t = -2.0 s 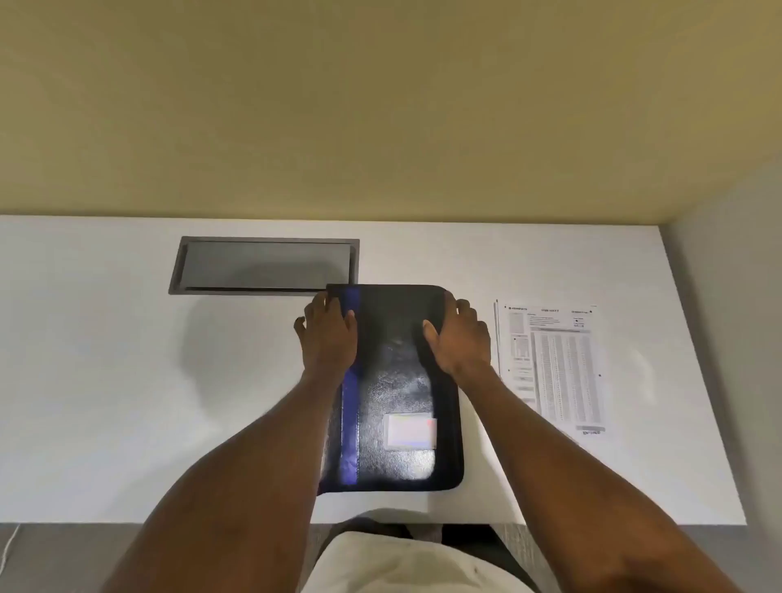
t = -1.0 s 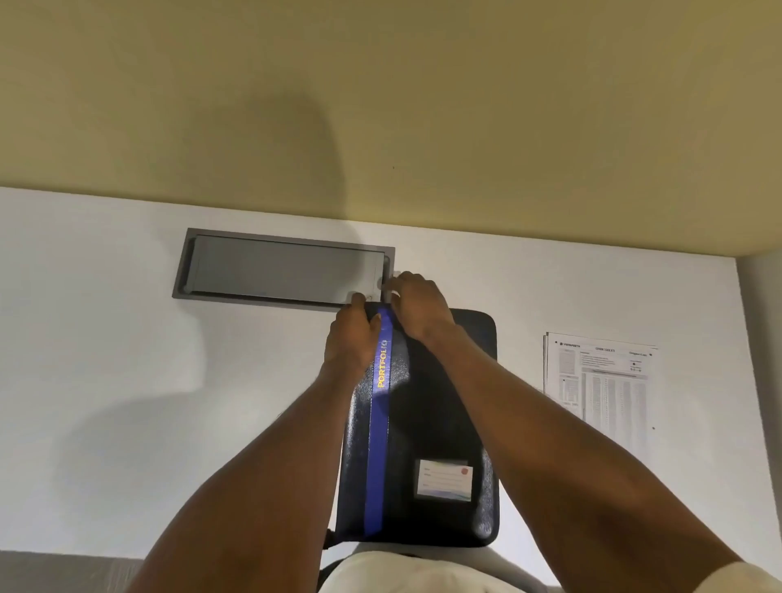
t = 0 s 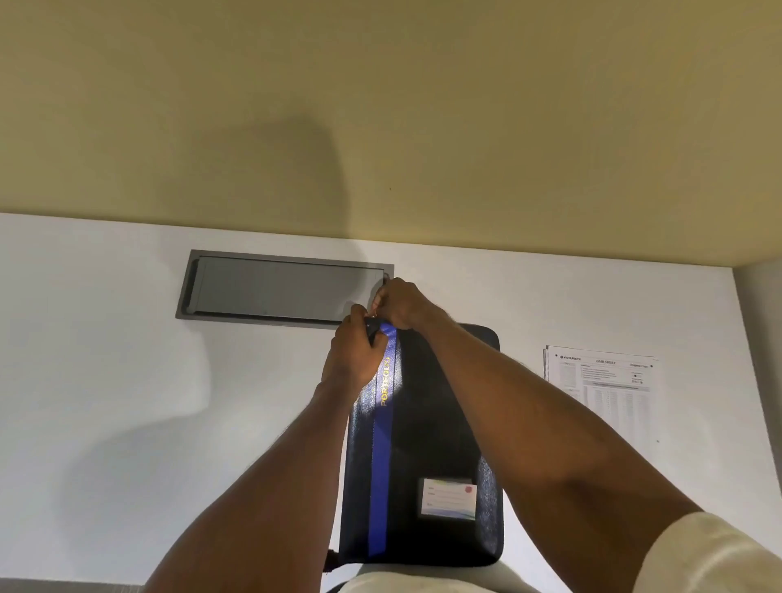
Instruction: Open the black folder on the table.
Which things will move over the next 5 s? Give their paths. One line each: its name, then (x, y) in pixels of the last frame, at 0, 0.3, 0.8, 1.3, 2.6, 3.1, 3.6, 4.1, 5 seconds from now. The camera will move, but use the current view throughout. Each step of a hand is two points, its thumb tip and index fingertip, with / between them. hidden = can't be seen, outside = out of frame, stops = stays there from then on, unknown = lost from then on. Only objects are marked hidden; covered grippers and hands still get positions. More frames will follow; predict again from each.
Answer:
left hand: (383, 330)/(369, 322) (384, 329)/(373, 322) (386, 333)/(374, 328) (375, 330)/(364, 327) (452, 487)/(454, 431) (451, 563)/(466, 493) (448, 570)/(450, 509) (447, 568)/(450, 513) (446, 576)/(456, 523)
right hand: (384, 314)/(377, 314) (396, 316)/(392, 314) (410, 317)/(397, 322) (459, 316)/(450, 319) (518, 402)/(500, 407) (515, 401)/(498, 399) (521, 473)/(508, 475) (502, 591)/(496, 580) outside/(399, 579)

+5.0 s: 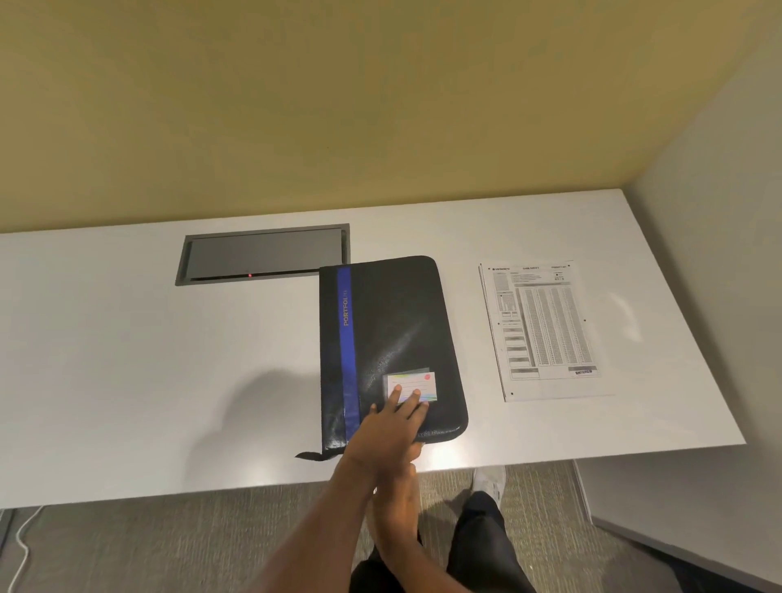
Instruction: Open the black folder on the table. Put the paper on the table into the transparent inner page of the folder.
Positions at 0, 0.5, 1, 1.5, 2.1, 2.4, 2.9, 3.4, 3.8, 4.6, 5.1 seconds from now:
black zip folder with blue stripe: (390, 350) (389, 348) (378, 351) (324, 361) (315, 367) stops
left hand: (416, 443)/(421, 403) (417, 443)/(414, 401) (375, 455)/(363, 402) (246, 453)/(241, 436) (216, 459)/(225, 468) (222, 461)/(225, 476) (349, 387)/(331, 365) (491, 353)/(473, 323) (521, 353)/(489, 327) (509, 334)/(513, 339) (503, 328)/(505, 318)

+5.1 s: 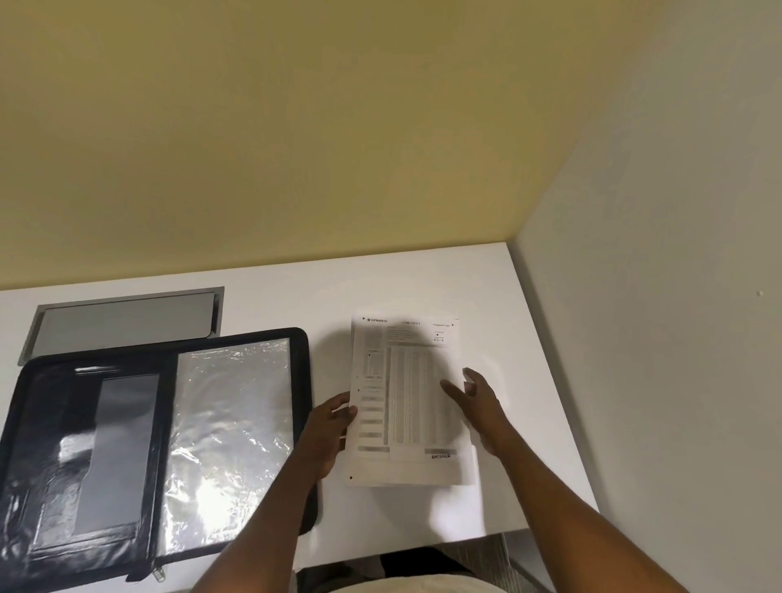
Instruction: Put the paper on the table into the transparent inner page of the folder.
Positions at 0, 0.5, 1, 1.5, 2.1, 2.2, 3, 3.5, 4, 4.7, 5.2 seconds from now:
stack of printed white paper sheets: (408, 399) (388, 387) (386, 369) (393, 382) (390, 381) (389, 372) (256, 368) (252, 344) (265, 335) (245, 287) (190, 276)
left hand: (357, 410)/(363, 396) (353, 374)/(358, 363) (348, 370)/(351, 357) (361, 388)/(357, 367) (360, 399)/(357, 378) (360, 397)/(358, 381) (204, 385)/(209, 377) (176, 364)/(184, 357) (188, 362)/(195, 354) (197, 360)/(202, 361) (202, 363)/(210, 358)
right hand: (442, 382)/(459, 372) (423, 374)/(418, 362) (421, 375)/(419, 358) (412, 390)/(417, 372) (408, 394)/(414, 374) (409, 392)/(416, 376) (281, 369)/(286, 358) (273, 346)/(275, 338) (284, 337)/(285, 333) (267, 291)/(265, 298) (216, 266)/(223, 270)

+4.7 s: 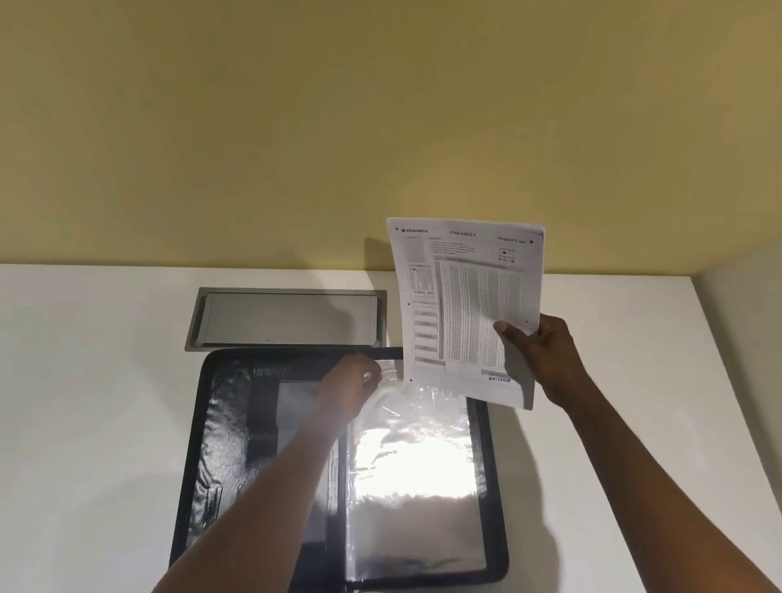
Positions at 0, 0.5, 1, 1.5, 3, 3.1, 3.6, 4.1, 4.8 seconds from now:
stack of printed white paper sheets: (467, 312) (404, 289) (378, 309) (379, 300) (375, 305) (379, 304) (386, 302) (386, 311) (400, 344)
left hand: (377, 373)/(378, 374) (391, 381)/(393, 375) (407, 381)/(411, 379) (448, 386)/(448, 378) (443, 388)/(451, 380) (441, 384)/(450, 378) (439, 368)/(451, 367) (436, 367)/(451, 363) (447, 381)/(461, 377)
right hand: (500, 322)/(502, 331) (446, 287)/(444, 289) (418, 303)/(419, 305) (415, 304)/(413, 299) (406, 309)/(406, 302) (406, 311)/(408, 302) (412, 310)/(415, 307) (412, 318)/(413, 315) (427, 349)/(425, 344)

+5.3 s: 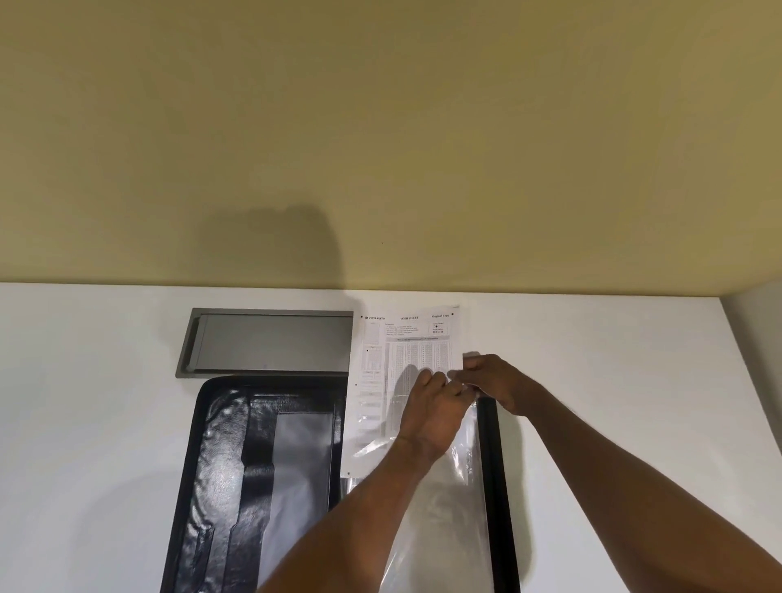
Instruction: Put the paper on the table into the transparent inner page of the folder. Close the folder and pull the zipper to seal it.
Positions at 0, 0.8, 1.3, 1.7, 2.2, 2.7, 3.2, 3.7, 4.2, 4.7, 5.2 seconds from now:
black zip folder with blue stripe: (338, 488) (338, 488) (338, 488) (338, 488) (338, 488) (338, 488) (338, 488) (338, 488) (338, 488) (337, 499) (344, 524)
stack of printed white paper sheets: (406, 389) (409, 428) (408, 441) (416, 479) (418, 508) stops
left hand: (446, 410)/(466, 404) (446, 413)/(462, 408) (445, 413)/(462, 409) (455, 405)/(472, 394) (420, 397)/(415, 383) (387, 390)/(381, 397) (383, 396)/(378, 406) (371, 408)/(375, 388) (236, 436)/(209, 411) (199, 437)/(178, 440) (220, 429)/(202, 443)
right hand: (451, 379)/(452, 386) (463, 390)/(452, 378) (459, 362)/(449, 361) (474, 403)/(453, 389) (456, 411)/(456, 402) (465, 401)/(458, 390) (468, 405)/(462, 402) (418, 511)/(419, 468) (467, 587)/(482, 535) (470, 587)/(487, 535) (354, 580)/(383, 514)

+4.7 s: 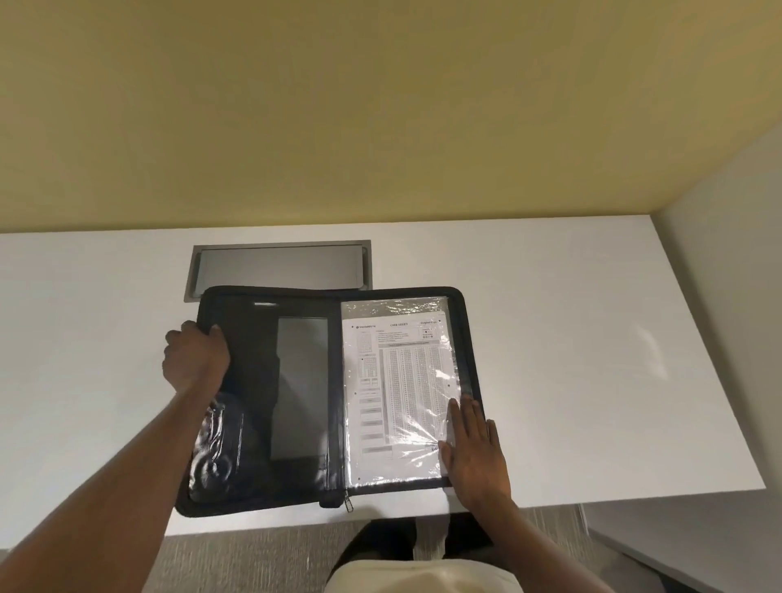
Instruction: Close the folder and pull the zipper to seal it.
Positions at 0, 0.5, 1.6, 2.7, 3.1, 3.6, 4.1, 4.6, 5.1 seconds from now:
black zip folder with blue stripe: (334, 396) (340, 393) (409, 385) (412, 383) (416, 379) stops
left hand: (213, 330)/(195, 337) (234, 295)/(220, 305) (443, 372)/(430, 332) (371, 474)/(368, 451) (350, 511)/(348, 504) (348, 509)/(352, 515) (347, 500)/(345, 508) (347, 504)/(346, 509) (438, 495)/(435, 435)
right hand: (446, 437)/(459, 399) (349, 400)/(369, 354) (456, 399)/(477, 354) (433, 457)/(433, 451) (367, 515)/(370, 502) (366, 517)/(358, 523) (371, 508)/(371, 516) (465, 496)/(463, 502) (469, 500)/(467, 503)

